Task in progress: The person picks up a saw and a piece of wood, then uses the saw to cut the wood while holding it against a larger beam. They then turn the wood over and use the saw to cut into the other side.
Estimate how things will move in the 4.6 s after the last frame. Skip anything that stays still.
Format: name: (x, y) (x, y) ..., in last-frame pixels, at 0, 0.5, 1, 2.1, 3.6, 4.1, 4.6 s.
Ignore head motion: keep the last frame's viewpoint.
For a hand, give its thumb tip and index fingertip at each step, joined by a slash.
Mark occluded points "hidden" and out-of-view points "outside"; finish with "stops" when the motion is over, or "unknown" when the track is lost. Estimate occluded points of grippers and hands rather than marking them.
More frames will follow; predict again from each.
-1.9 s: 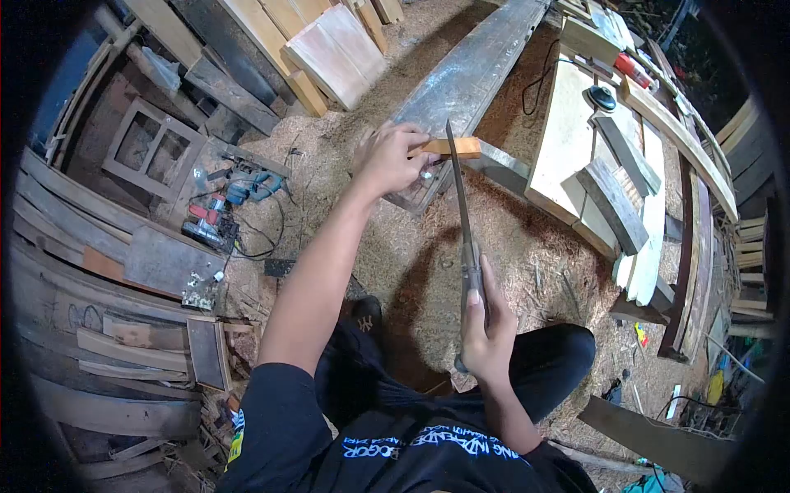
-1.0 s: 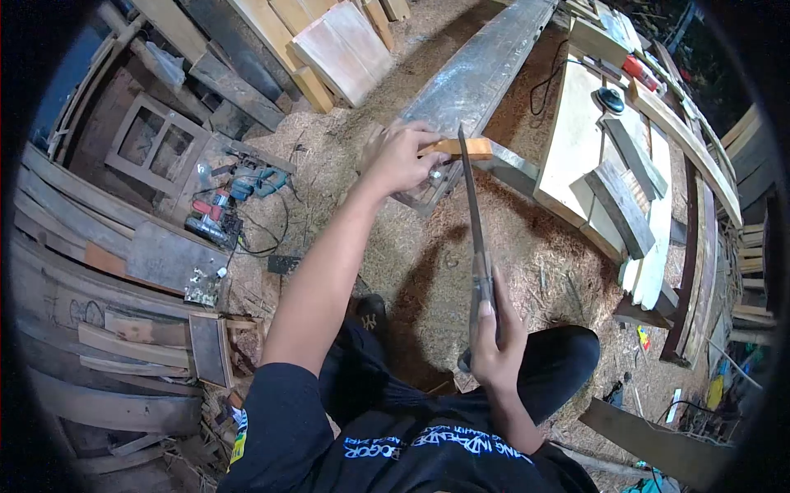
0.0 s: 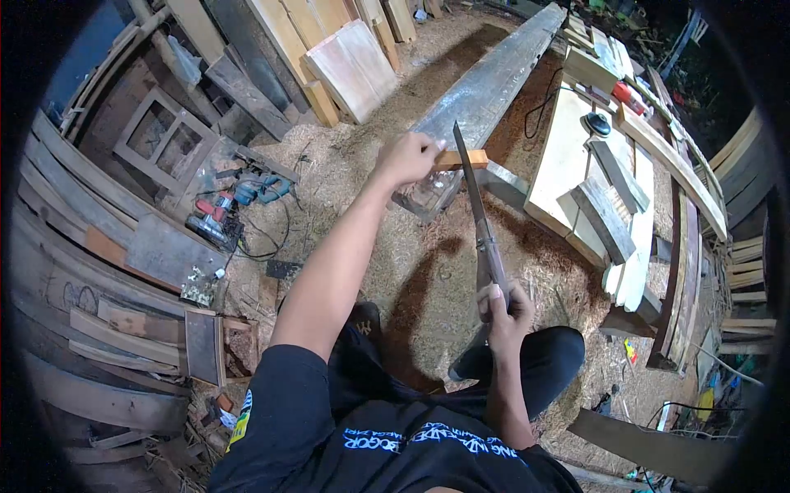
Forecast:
hand saw with dark handle: (484, 232) (479, 232) (477, 231) (476, 229) (474, 227) (471, 210) (475, 199)
left hand: (443, 144)/(436, 149) (421, 116)/(404, 125) (430, 121)/(406, 135) (435, 123)/(428, 147) (432, 125)/(428, 143) (436, 127)/(432, 145) (450, 169)/(446, 151)
right hand: (491, 281)/(493, 289) (493, 277)/(482, 304) (489, 276)/(479, 305) (487, 273)/(476, 303) (483, 266)/(469, 300) (481, 251)/(466, 286) (489, 239)/(483, 243)

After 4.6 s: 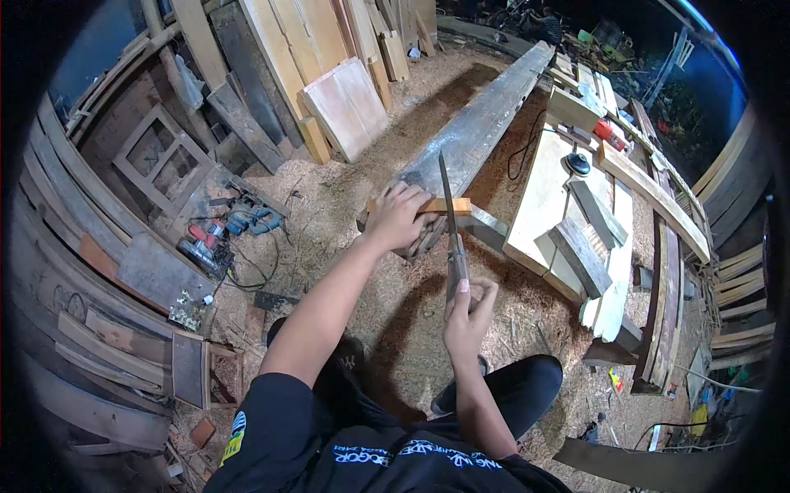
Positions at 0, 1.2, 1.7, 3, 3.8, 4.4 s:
hand saw with dark handle: (454, 243) (460, 289) (459, 300) (457, 287) (455, 257) (455, 285)
right hand: (466, 280)/(461, 283) (469, 329)/(469, 307) (469, 336)/(472, 313) (464, 330)/(467, 309) (462, 300)/(469, 277) (460, 330)/(463, 309)

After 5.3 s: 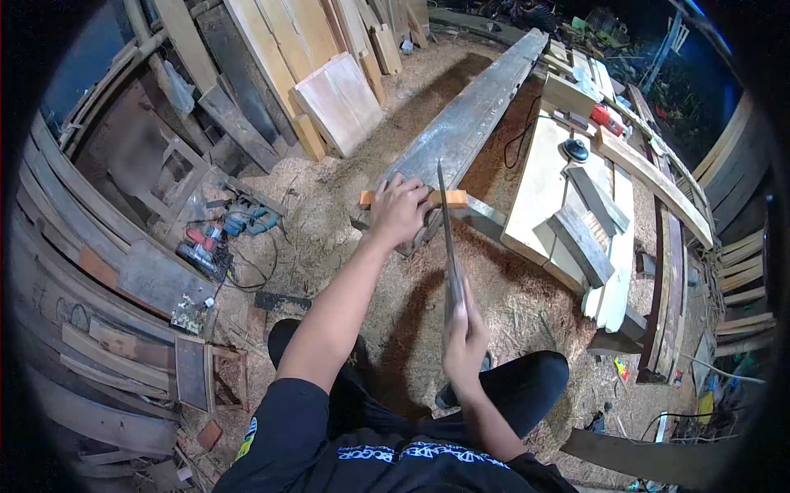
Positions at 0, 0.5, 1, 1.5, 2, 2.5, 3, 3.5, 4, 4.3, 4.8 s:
hand saw with dark handle: (451, 261) (451, 274) (454, 291) (451, 289) (451, 284) (450, 238) (451, 247) (454, 276) (452, 270) (453, 241) (452, 241)
right hand: (460, 305)/(462, 282) (455, 319)/(459, 299) (464, 331)/(464, 307) (458, 340)/(467, 312) (462, 333)/(471, 303) (452, 276)/(458, 256) (456, 286)/(458, 269) (461, 323)/(466, 301) (458, 320)/(461, 299) (461, 286)/(465, 265) (459, 278)/(464, 257)

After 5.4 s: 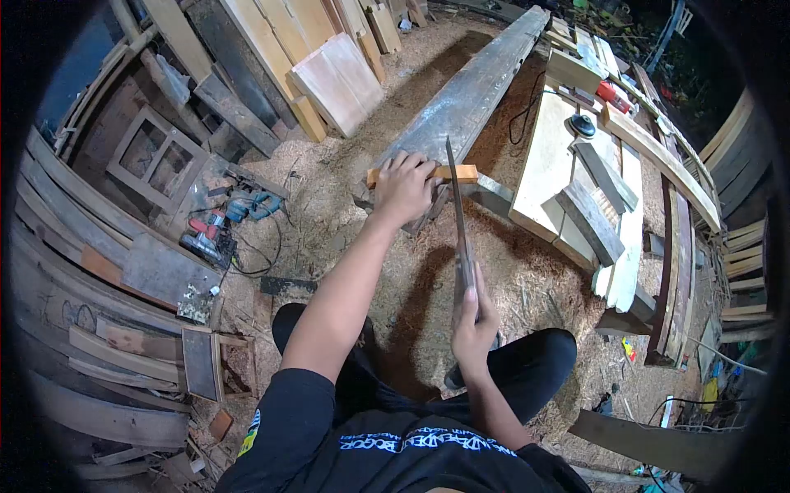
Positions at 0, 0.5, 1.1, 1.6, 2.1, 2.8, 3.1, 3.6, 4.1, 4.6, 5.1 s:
hand saw with dark handle: (463, 242) (462, 246) (465, 226) (465, 220) (464, 215) (468, 252) (463, 228) (465, 246) (467, 261) (469, 265) (473, 266)
right hand: (472, 285)/(476, 262) (469, 289)/(474, 265) (474, 262)/(476, 242) (475, 252)/(476, 235) (473, 253)/(476, 234) (480, 297)/(481, 275) (473, 266)/(479, 244) (476, 286)/(479, 261) (478, 307)/(482, 282) (480, 312)/(480, 290) (482, 312)/(485, 286)

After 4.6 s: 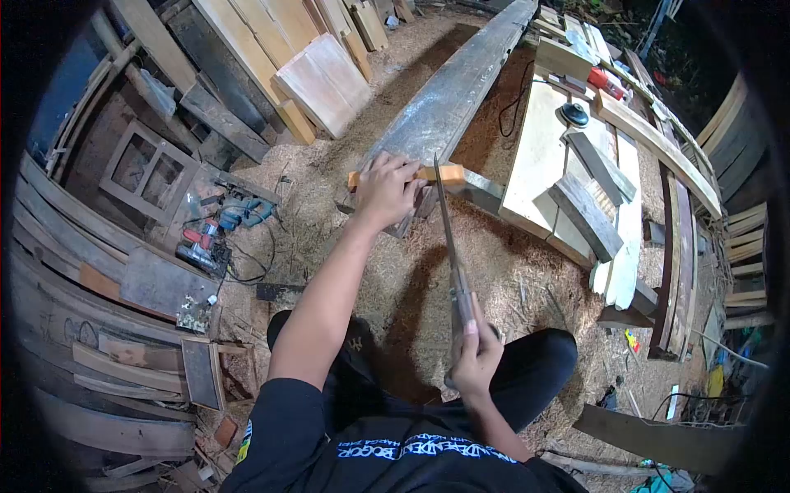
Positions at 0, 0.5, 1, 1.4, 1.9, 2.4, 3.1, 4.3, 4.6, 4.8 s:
hand saw with dark handle: (456, 269) (460, 270) (452, 257) (454, 262) (453, 258) (449, 239) (448, 236) (447, 230) (451, 276) (447, 223)
right hand: (469, 318)/(469, 294) (471, 318)/(474, 290) (466, 302)/(469, 277) (466, 313)/(469, 289) (466, 311)/(469, 287) (460, 282)/(465, 257) (457, 281)/(462, 257) (455, 277)/(458, 256) (459, 331)/(462, 304) (455, 268)/(458, 244)

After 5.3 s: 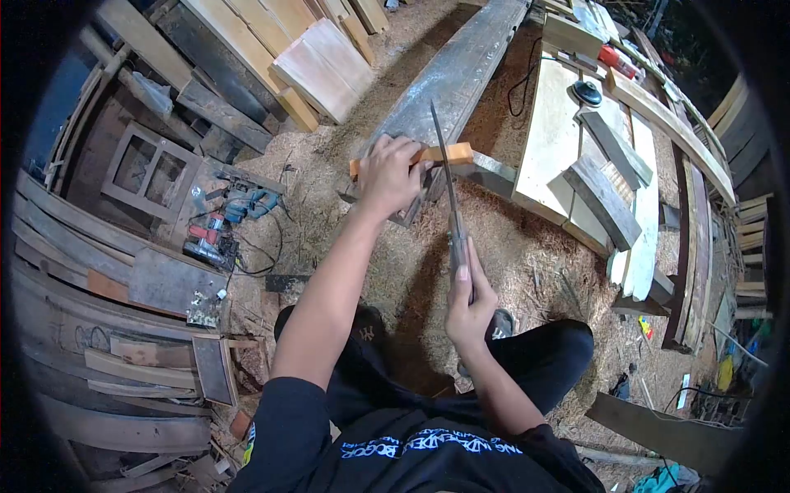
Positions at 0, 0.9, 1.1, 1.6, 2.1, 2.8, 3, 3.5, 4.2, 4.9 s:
hand saw with dark handle: (456, 219) (455, 189) (461, 185) (461, 189) (550, 152) (549, 156) (548, 159) (545, 159) (499, 155) (501, 144)
small orange-brown wood block: (428, 155) (430, 159) (435, 162) (430, 160) (422, 155) (440, 163) (442, 161) (449, 164) (444, 179) (434, 185)
left hand: (426, 163)/(422, 146) (425, 162)/(420, 146) (425, 162)/(424, 146) (429, 164)/(423, 147) (421, 158)/(411, 142) (433, 175)/(439, 152) (437, 175)/(440, 152) (451, 177)/(451, 147) (431, 183)/(436, 167) (425, 202)/(415, 171)
right hand: (463, 266)/(470, 239) (462, 220)/(468, 197) (471, 214)/(475, 190) (473, 228)/(477, 199) (562, 199)/(568, 172) (561, 211)/(567, 186) (561, 213)/(566, 190) (555, 212)/(563, 188) (490, 181)/(510, 150) (496, 201)/(509, 177)

